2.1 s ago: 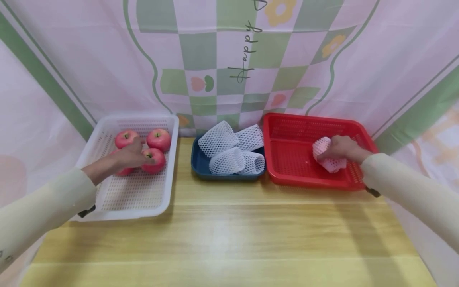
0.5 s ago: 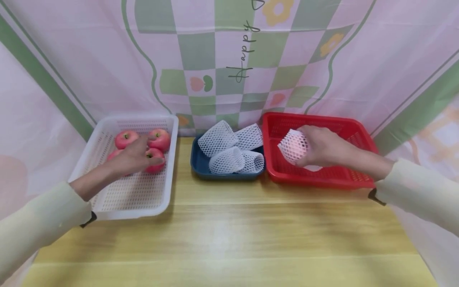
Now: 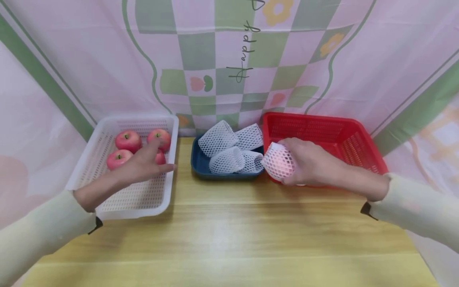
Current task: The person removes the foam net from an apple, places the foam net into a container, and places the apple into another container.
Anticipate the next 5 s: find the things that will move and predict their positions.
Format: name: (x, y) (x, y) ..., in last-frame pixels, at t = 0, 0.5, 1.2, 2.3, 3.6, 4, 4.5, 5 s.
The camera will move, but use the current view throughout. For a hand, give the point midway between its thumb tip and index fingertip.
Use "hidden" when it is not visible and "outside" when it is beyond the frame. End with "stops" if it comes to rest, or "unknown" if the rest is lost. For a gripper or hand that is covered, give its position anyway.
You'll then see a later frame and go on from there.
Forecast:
red apple: (282, 163) (264, 182) (246, 198) (235, 207) (232, 209) (229, 209) (226, 208) (225, 206)
white foam net: (280, 162) (261, 181) (243, 197) (234, 206) stops
left hand: (182, 154) (200, 163) (219, 182) (224, 200) (234, 208) (237, 207) stops
right hand: (288, 166) (270, 184) (253, 198) (244, 206) (241, 206) (238, 204) stops

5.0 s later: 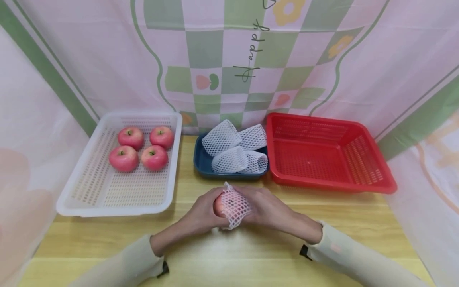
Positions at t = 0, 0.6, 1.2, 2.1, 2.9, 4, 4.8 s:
red apple: (227, 206) (225, 205) (225, 204) (227, 206) (219, 206) (176, 175) (152, 171)
white foam net: (235, 206) (236, 205) (238, 201) (225, 187) (216, 158) (206, 149) (212, 158)
left hand: (239, 204) (238, 203) (240, 202) (241, 205) (235, 205) (190, 173) (165, 167)
right hand: (241, 202) (250, 202) (255, 197) (241, 184) (228, 150) (216, 139) (221, 148)

